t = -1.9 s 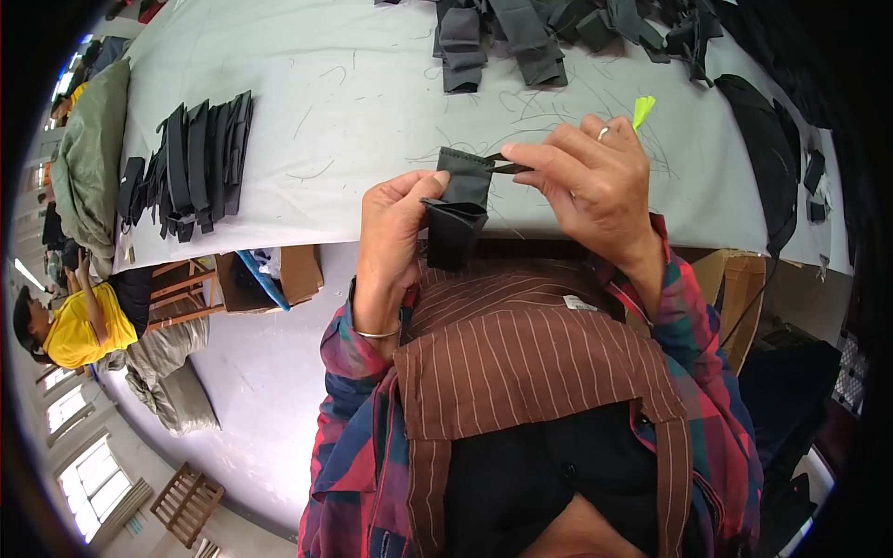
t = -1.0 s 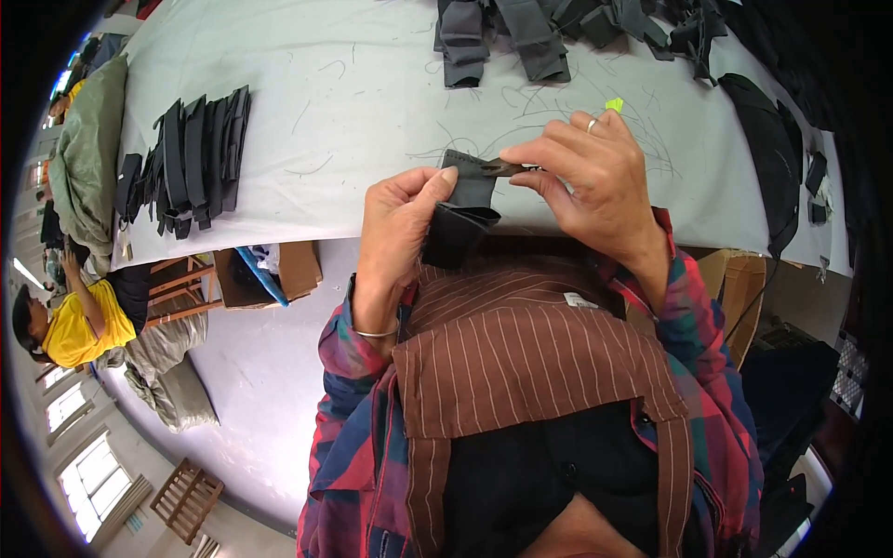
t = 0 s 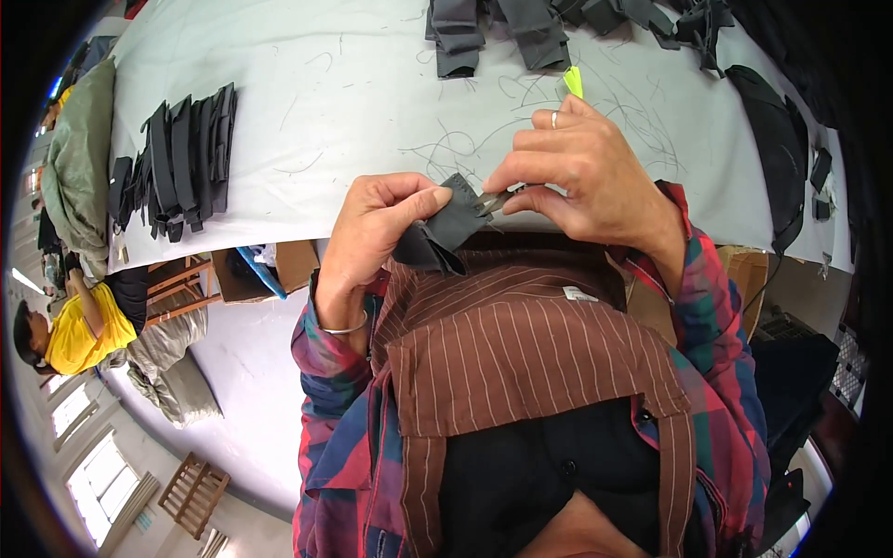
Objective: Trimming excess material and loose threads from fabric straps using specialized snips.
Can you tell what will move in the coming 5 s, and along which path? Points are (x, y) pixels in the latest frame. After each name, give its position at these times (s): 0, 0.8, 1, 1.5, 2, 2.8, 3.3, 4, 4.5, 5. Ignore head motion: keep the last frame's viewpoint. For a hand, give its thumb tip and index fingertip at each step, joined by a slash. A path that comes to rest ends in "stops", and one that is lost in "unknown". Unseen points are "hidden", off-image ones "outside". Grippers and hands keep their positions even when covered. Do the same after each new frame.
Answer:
dark gray fabric strap: (444, 227) (442, 221) (446, 225) hidden hidden (449, 225) (434, 212) (434, 215) (434, 215) (438, 221)
black thread snips with neon cord: (511, 195) (516, 164) (516, 168) (516, 171) (517, 171) (510, 173) (522, 185) (510, 194) (509, 197) (506, 202)
right hand: (511, 207)/(513, 187) (511, 177)/(512, 159) (508, 180)/(510, 161) (507, 185)/(509, 167) (506, 185)/(507, 170) (500, 185)/(512, 173) (520, 194)/(518, 173) (517, 204)/(517, 182) (520, 207)/(518, 184) (515, 210)/(521, 195)

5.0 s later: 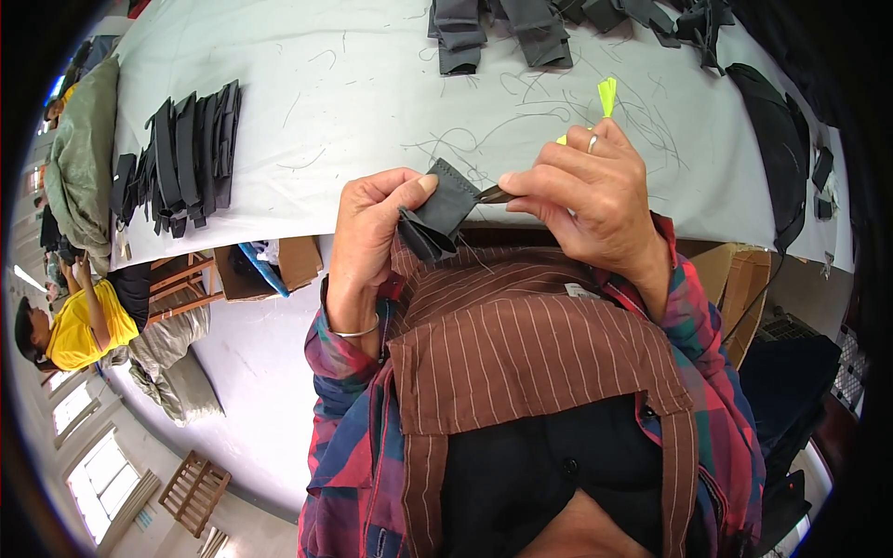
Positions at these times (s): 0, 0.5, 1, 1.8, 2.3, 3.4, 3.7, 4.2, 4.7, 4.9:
dark gray fabric strap: (440, 215) (444, 220) (444, 217) (444, 214) (456, 171) (468, 188) (468, 187) (468, 195) (468, 192) (457, 144)
black thread snips with neon cord: (508, 195) (520, 183) (519, 182) (527, 173) (543, 135) (516, 138) (504, 153) (505, 173) (528, 170) (548, 144)
right hand: (517, 204)/(523, 189) (517, 194)/(525, 175) (518, 198)/(524, 177) (517, 187)/(529, 171) (518, 153)/(524, 128) (486, 157)/(492, 129) (487, 171)/(494, 141) (483, 189)/(479, 163) (494, 193)/(483, 163) (517, 155)/(516, 120)

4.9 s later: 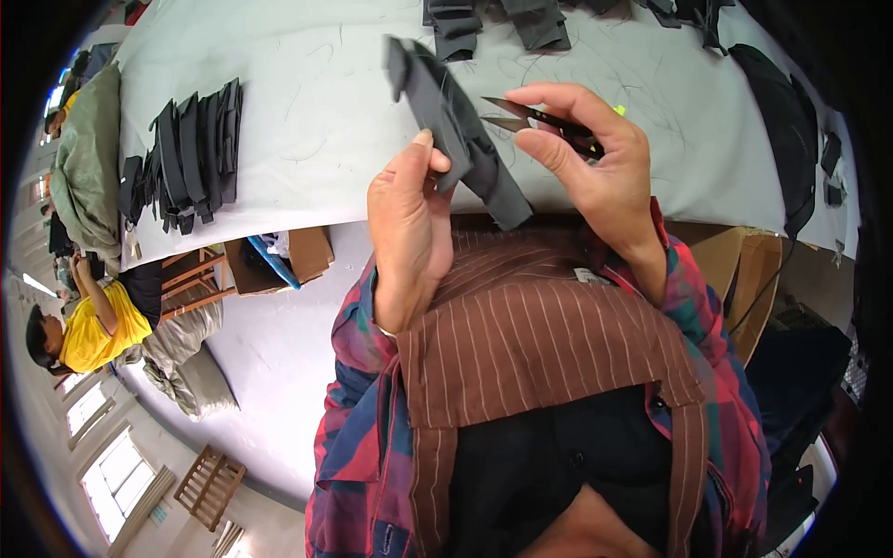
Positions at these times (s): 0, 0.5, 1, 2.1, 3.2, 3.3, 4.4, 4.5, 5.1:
dark gray fabric strap: (455, 128) (483, 125) (482, 156) (463, 177) (409, 150) (407, 150) (395, 76) (392, 68) (412, 29)
black thread snips with neon cord: (547, 124) (526, 107) (529, 121) (486, 141) (483, 145) (478, 149) (505, 94) (497, 83) (491, 52)
left hand: (417, 134)/(444, 155) (482, 149)/(475, 117) (437, 140)/(457, 139) (420, 156)/(442, 172) (429, 189)/(419, 181) (424, 194)/(413, 182) (415, 135)/(375, 127) (413, 127)/(372, 116) (416, 79)/(377, 69)
right hand: (516, 137)/(513, 102) (498, 113)/(495, 89) (523, 135)/(522, 106) (491, 152)/(485, 130) (460, 172)/(460, 178) (456, 177)/(457, 186) (485, 110)/(487, 92) (481, 100)/(486, 85) (479, 65)/(488, 47)

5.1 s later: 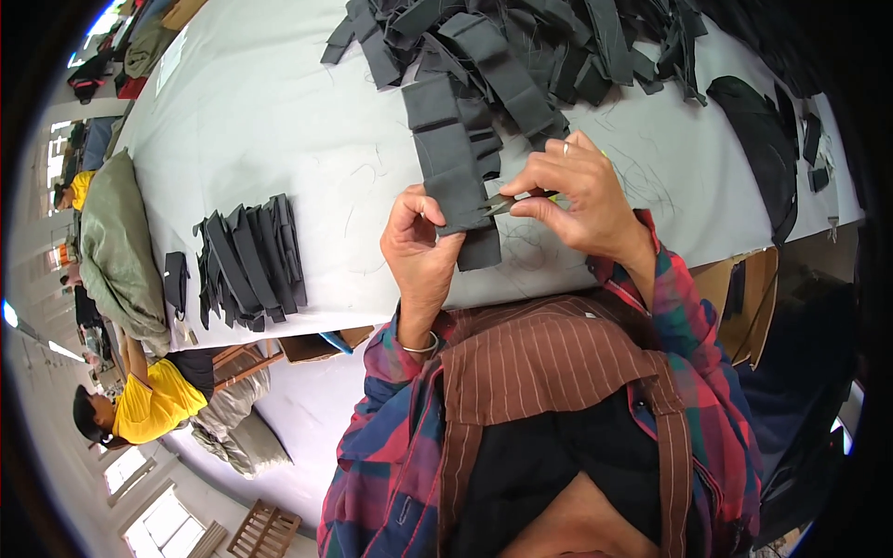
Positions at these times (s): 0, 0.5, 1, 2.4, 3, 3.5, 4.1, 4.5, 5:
dark gray fabric strap: (453, 174) (515, 180) (543, 201) (496, 253) (501, 256) (486, 250) (486, 248) (496, 246) (504, 246)
black thread snips with neon cord: (520, 199) (552, 209) (587, 235) (563, 257) (540, 277) (527, 302) (567, 246) (554, 246) (537, 257)
left hand: (464, 218)/(435, 218) (512, 222)/(476, 214) (540, 248)/(512, 245) (499, 288)/(477, 296) (508, 291)/(481, 292) (473, 266)/(454, 254) (477, 273)/(469, 259) (485, 277)/(480, 263) (503, 284)/(493, 270)
right hand: (513, 211)/(518, 196) (552, 224)/(550, 204) (592, 246)/(592, 229) (558, 275)/(554, 263) (538, 288)/(533, 276) (530, 295)/(522, 294) (551, 263)/(547, 237) (540, 261)/(541, 242) (525, 273)/(528, 252)

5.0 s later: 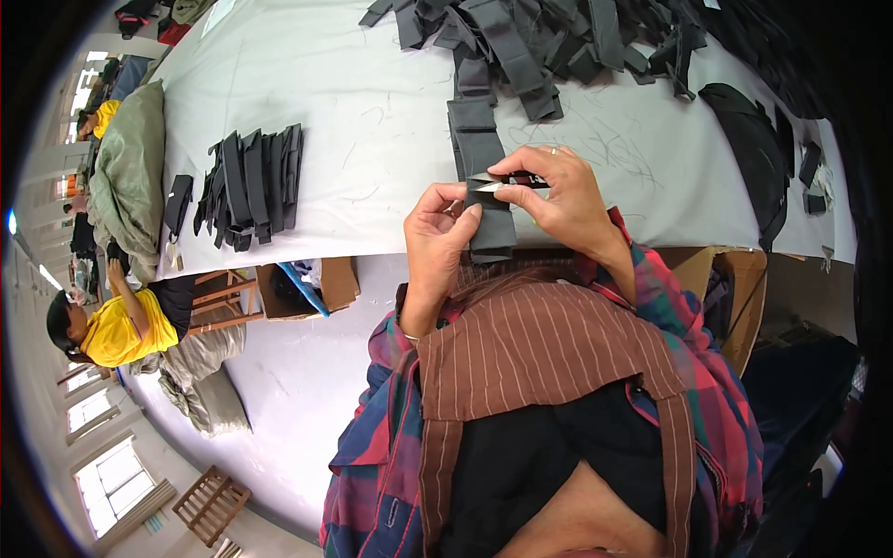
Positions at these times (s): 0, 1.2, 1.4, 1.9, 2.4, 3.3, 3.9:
dark gray fabric strap: (483, 173) (497, 216) (486, 197) (473, 196) (481, 203) (474, 198) (486, 198)
black thread snips with neon cord: (511, 181) (537, 110) (533, 114) (534, 185) (512, 209) stops
left hand: (478, 209)/(470, 193) (478, 210)/(493, 173) (496, 207)/(478, 167) (478, 181)/(456, 176) (485, 185)/(464, 181) (486, 190)/(461, 187) (497, 197)/(479, 180)
right hand: (498, 194)/(503, 176) (515, 124)/(507, 121) (507, 123)/(498, 120) (521, 198)/(521, 173) (521, 215)/(521, 206) (512, 213)/(512, 213) (517, 217)/(522, 212)

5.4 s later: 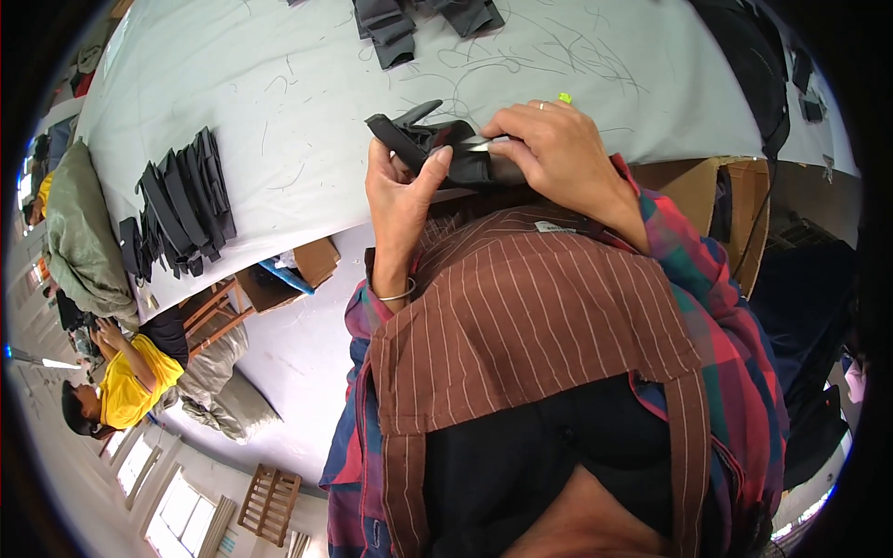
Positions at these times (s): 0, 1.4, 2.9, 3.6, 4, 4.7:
dark gray fabric strap: (435, 145) (439, 143) (438, 146) (370, 204) (389, 183) (288, 246)
black thread snips with neon cord: (483, 142) (501, 148) (489, 151) (517, 136) (504, 141) (475, 171)
left hand: (447, 149)/(417, 124) (455, 144)/(423, 132) (453, 147)/(420, 131) (338, 201)/(357, 151) (370, 174)/(358, 146) (253, 241)/(257, 219)
right hand: (499, 143)/(498, 134) (518, 152)/(515, 144) (527, 152)/(512, 150) (508, 145)/(497, 126) (486, 161)/(475, 135) (467, 186)/(465, 200)

